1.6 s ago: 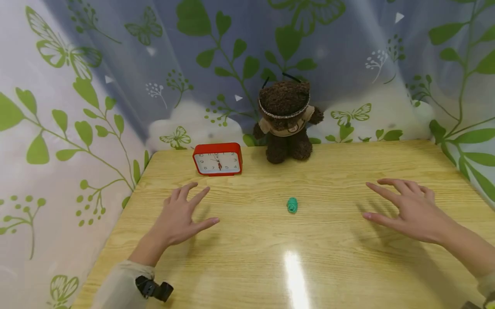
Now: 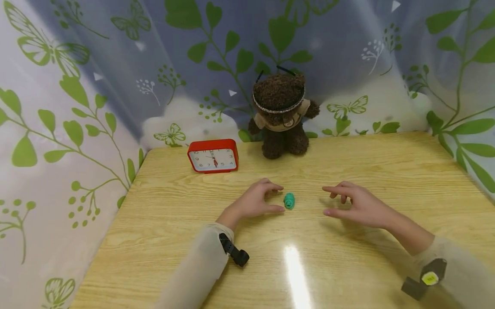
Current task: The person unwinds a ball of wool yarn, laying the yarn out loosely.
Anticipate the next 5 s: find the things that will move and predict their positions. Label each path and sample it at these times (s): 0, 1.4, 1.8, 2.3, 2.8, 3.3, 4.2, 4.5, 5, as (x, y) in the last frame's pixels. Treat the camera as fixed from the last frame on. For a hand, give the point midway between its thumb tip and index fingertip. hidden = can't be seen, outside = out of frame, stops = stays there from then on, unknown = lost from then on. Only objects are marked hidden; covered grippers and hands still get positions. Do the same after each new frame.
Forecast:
right hand: (320, 198) (293, 196) (290, 193) (288, 197) (289, 200) (290, 199) (294, 196) (287, 196) (292, 197)

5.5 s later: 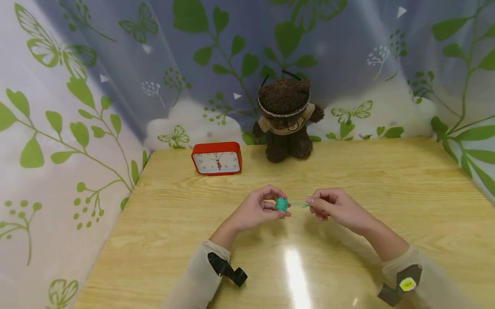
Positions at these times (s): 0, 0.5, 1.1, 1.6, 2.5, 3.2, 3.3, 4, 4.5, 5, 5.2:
small green ball of yarn: (282, 204) (278, 205) (271, 197) (273, 200) (269, 200) (273, 205) (273, 204) (274, 205) (278, 209) (274, 204) (272, 202)
right hand: (308, 204) (314, 199) (327, 197) (345, 195) (373, 200) (370, 170) (374, 166) (342, 173) (294, 201) (295, 207) (303, 203)

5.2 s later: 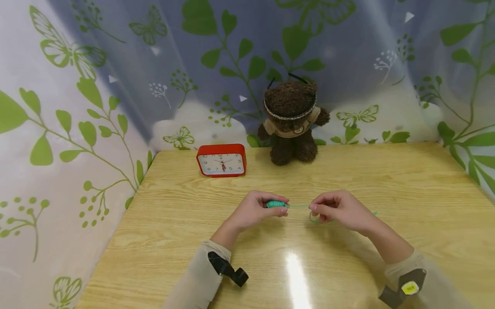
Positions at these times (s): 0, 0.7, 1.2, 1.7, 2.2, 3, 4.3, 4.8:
right hand: (308, 206) (339, 198) (355, 197) (370, 197) (383, 197) (384, 199) (381, 200) (347, 193)

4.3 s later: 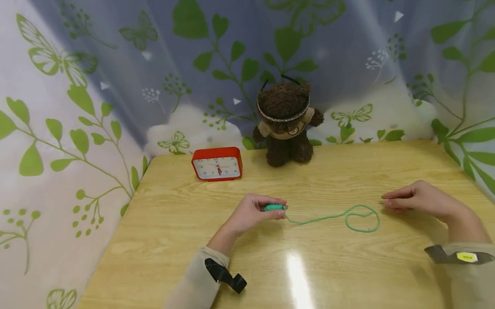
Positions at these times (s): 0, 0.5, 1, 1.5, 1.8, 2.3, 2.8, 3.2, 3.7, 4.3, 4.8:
right hand: (377, 199) (344, 193) (319, 198) (300, 205) (290, 211) (291, 213) (303, 203) (312, 197) (323, 202) (335, 198) (339, 196)

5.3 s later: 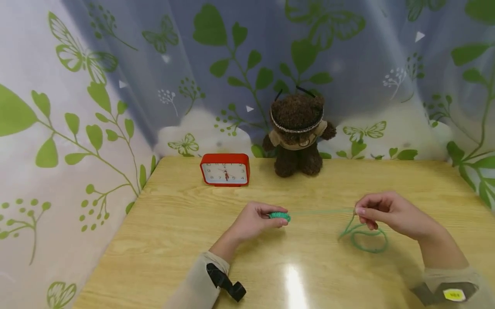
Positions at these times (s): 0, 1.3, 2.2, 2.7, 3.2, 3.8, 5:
small green ball of yarn: (280, 216) (278, 215) (274, 208) (277, 211) (281, 216) (284, 218) (285, 219)
left hand: (285, 214) (281, 211) (278, 204) (279, 208) (284, 213) stops
right hand: (354, 211) (366, 216) (383, 208) (384, 211) (379, 224) (364, 207) (317, 211)

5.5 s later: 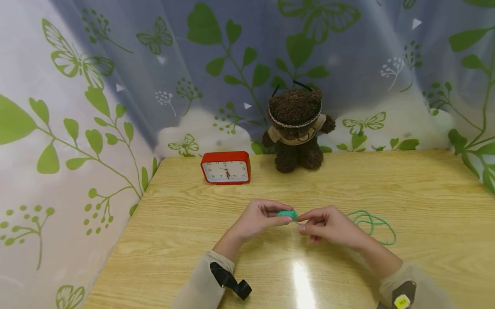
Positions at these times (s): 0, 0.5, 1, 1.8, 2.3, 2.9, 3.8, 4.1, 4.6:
small green ball of yarn: (287, 215) (288, 217) (285, 214) (284, 212) (284, 209) (281, 206) (281, 208) (280, 207) (276, 203)
left hand: (289, 211) (290, 213) (287, 210) (286, 209) (285, 208) (282, 205) (281, 206) (280, 204) (276, 201)
right hand: (296, 221) (303, 218) (319, 203) (347, 190) (350, 189) (356, 187) (375, 178) (381, 181) (386, 193)

